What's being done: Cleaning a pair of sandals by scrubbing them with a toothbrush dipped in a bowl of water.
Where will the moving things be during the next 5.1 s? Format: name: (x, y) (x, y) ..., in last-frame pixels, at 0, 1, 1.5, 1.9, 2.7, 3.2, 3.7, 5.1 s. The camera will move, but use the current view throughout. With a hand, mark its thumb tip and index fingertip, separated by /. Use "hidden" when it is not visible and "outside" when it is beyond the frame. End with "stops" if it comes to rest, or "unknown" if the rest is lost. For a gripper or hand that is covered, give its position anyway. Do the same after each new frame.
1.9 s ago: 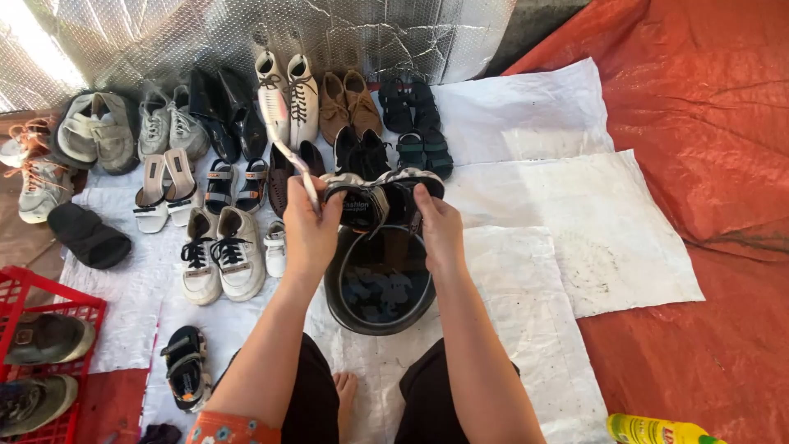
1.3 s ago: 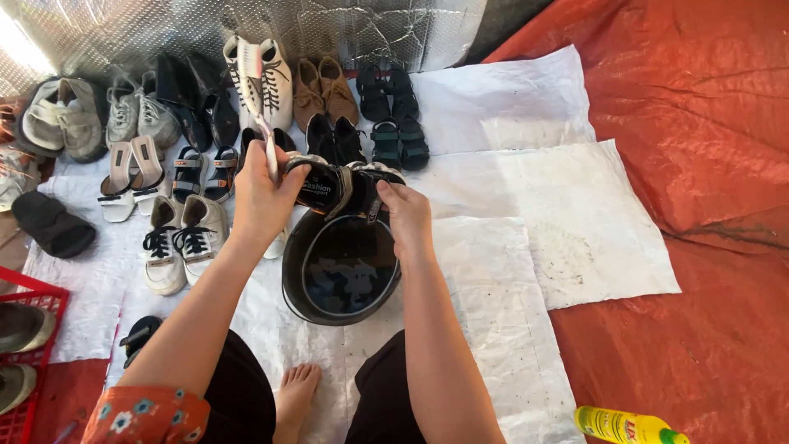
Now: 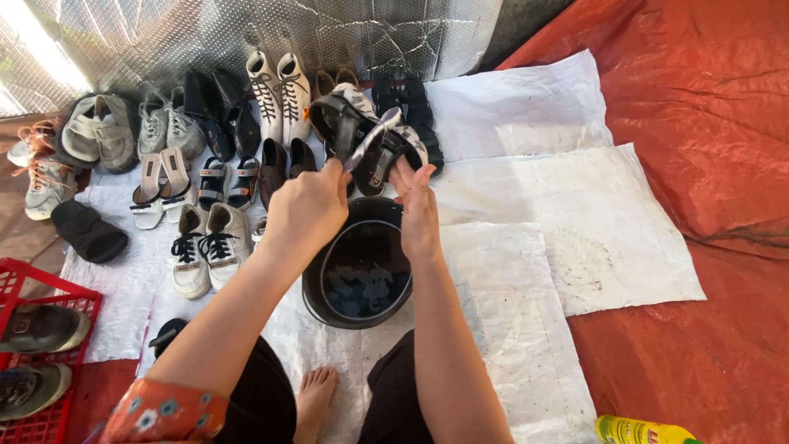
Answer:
black strap sandal with orange trim and camouflage sole: (367, 138) (426, 111) (392, 112) (373, 111) (389, 115) (360, 130) (339, 141) (391, 105)
white and purple toothbrush: (361, 148) (340, 189) (338, 162) (357, 181) (349, 172) (357, 175) (335, 159) (368, 185)
left hand: (343, 177)/(334, 187) (317, 217)/(305, 220) (322, 192)/(320, 193) (332, 208)/(328, 207) (327, 193)/(323, 194) (328, 199)/(324, 200) (316, 197)/(311, 203) (337, 206)/(335, 204)
right hand: (432, 168)/(399, 152) (497, 180)/(453, 147) (501, 185)/(441, 160) (487, 182)/(424, 155) (491, 179)/(432, 151) (445, 167)/(397, 143) (405, 177)/(380, 150) (495, 176)/(437, 151)

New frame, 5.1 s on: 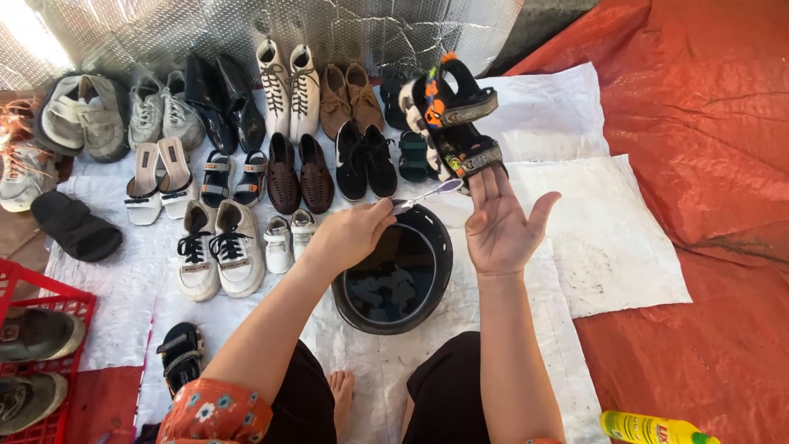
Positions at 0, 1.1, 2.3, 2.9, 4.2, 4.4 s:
black strap sandal with orange trim and camouflage sole: (452, 121) (381, 235) (445, 163) (478, 165) (473, 159) (472, 162)
white and purple toothbrush: (419, 199) (394, 178) (416, 192) (425, 201) (432, 196) (431, 197)
left hand: (387, 219)/(384, 217) (369, 195)/(374, 182) (387, 215)/(372, 223) (398, 226)/(378, 242) (404, 217)/(387, 225) (405, 219)/(389, 230)
right hand: (555, 197)/(497, 170) (407, 207)/(403, 181) (528, 186)/(471, 161) (496, 187)/(431, 178) (566, 196)/(503, 160) (567, 198)/(501, 161)

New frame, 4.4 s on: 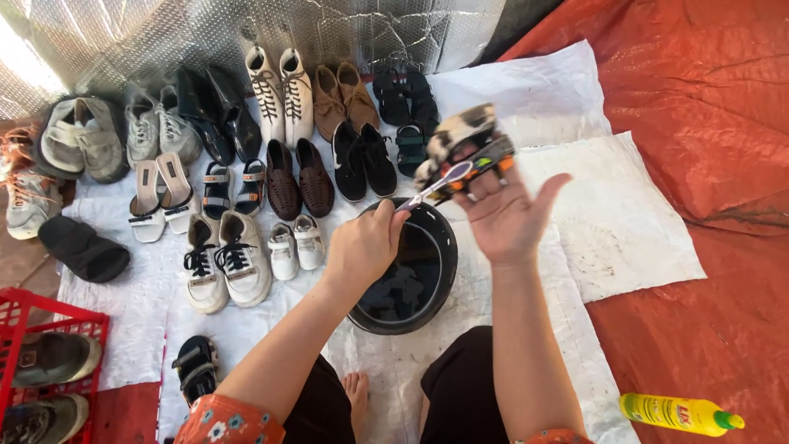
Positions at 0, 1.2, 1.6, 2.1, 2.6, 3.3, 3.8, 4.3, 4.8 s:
black strap sandal with orange trim and camouflage sole: (466, 152) (430, 159) (451, 152) (479, 144) (417, 157) (458, 150) (443, 155) (430, 161) (422, 155)
white and purple toothbrush: (428, 191) (421, 188) (421, 188) (421, 202) (369, 156) (421, 188) (423, 193) (418, 191) (419, 181)
left hand: (403, 215)/(387, 227) (398, 213)/(381, 227) (394, 214)/(378, 229) (403, 225)/(395, 241) (407, 205)/(393, 208) (403, 220)/(391, 227) (408, 226)/(393, 236) (402, 220)/(390, 236) (405, 216)/(391, 227)
right hand: (566, 182)/(496, 149) (543, 185)/(464, 156) (562, 189)/(494, 154) (586, 188)/(525, 142) (510, 179)/(450, 161) (490, 170)/(474, 172) (477, 172)/(458, 174) (484, 169)/(448, 156) (490, 169)/(443, 149)

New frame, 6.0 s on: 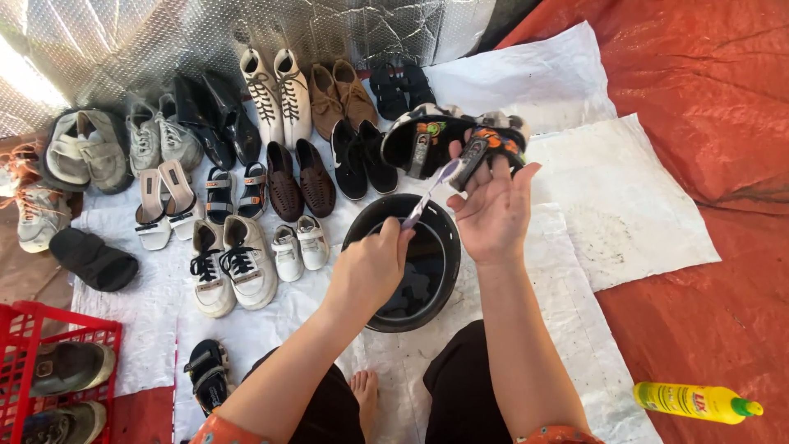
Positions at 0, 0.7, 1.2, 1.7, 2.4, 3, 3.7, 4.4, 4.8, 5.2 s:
black strap sandal with orange trim and camouflage sole: (454, 144) (451, 138) (468, 139) (447, 156) (414, 133) (446, 133) (401, 137) (423, 123) (418, 125) (416, 127)
white and purple toothbrush: (428, 194) (415, 195) (433, 202) (404, 187) (401, 183) (405, 190) (421, 192) (422, 190) (417, 189) (408, 180)
left hand: (406, 232)/(396, 246) (405, 231)/(386, 243) (413, 242)/(401, 256) (401, 220)/(404, 249) (396, 203)/(407, 231) (389, 226)/(381, 237) (401, 224)/(389, 233) (401, 226)/(390, 235) (394, 222)/(382, 232) (389, 216)/(383, 228)
right hand: (538, 164)/(485, 140) (544, 176)/(474, 131) (562, 184)/(494, 136) (542, 176)/(461, 142) (496, 169)/(450, 150) (504, 157)/(465, 154) (486, 167)/(438, 157) (514, 162)/(461, 147) (503, 161)/(452, 139) (495, 166)/(453, 145)

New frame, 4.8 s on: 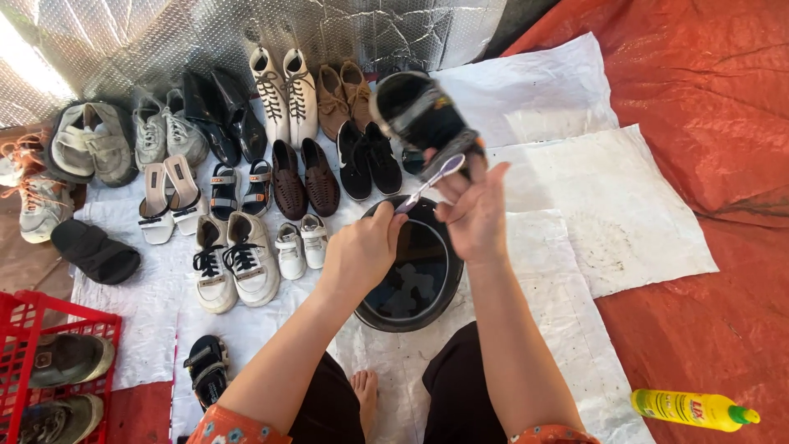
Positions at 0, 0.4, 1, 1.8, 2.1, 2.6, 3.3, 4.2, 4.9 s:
black strap sandal with orange trim and camouflage sole: (427, 123) (424, 126) (400, 133) (428, 131) (410, 135) (464, 122) (481, 115) (415, 163) (453, 195)
white and purple toothbrush: (424, 187) (416, 178) (413, 175) (416, 190) (415, 181) (415, 195) (417, 188) (319, 153) (356, 143)
left hand: (400, 219)/(388, 229) (396, 213)/(390, 225) (400, 211)/(400, 221) (396, 226)/(395, 232) (398, 222)/(399, 227) (390, 224)/(380, 223) (391, 220)/(378, 227) (347, 192)/(353, 186) (391, 178)/(393, 180)
right hand: (511, 160)/(460, 139) (502, 165)/(460, 145) (474, 169)/(437, 145) (524, 168)/(460, 141) (495, 168)/(442, 145) (526, 171)/(474, 138) (557, 170)/(499, 145) (445, 237)/(440, 175) (562, 238)/(531, 228)

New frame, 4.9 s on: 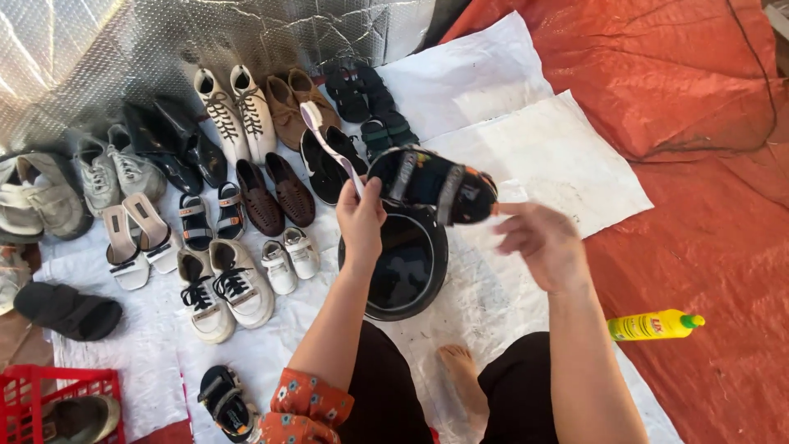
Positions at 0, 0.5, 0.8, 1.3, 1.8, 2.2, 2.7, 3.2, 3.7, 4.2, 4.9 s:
black strap sandal with orange trim and camouflage sole: (432, 186) (445, 193) (441, 212) (410, 222) (452, 180) (461, 176) (467, 179) (451, 193) (462, 186) (443, 202) (441, 217)
white and purple toothbrush: (335, 154) (342, 155) (342, 159) (333, 205) (422, 227) (384, 219) (399, 215) (382, 214) (361, 213) (373, 223) (394, 240)
left hand: (374, 180)/(375, 182) (382, 179)/(382, 178) (382, 182)/(382, 178) (355, 202)/(354, 194) (421, 247)/(413, 253) (386, 229)/(380, 245) (396, 232)/(396, 236) (386, 226)/(380, 239) (356, 236)/(345, 234) (381, 274)/(379, 283) (389, 275)/(384, 260)
right hand: (530, 207)/(503, 203) (541, 192)/(493, 205) (523, 199)/(487, 196) (453, 240)/(444, 201) (458, 220)/(516, 148) (464, 222)/(535, 153) (470, 220)/(534, 154) (463, 233)/(502, 162) (462, 226)/(525, 156) (450, 236)/(481, 165) (445, 240)/(468, 169)

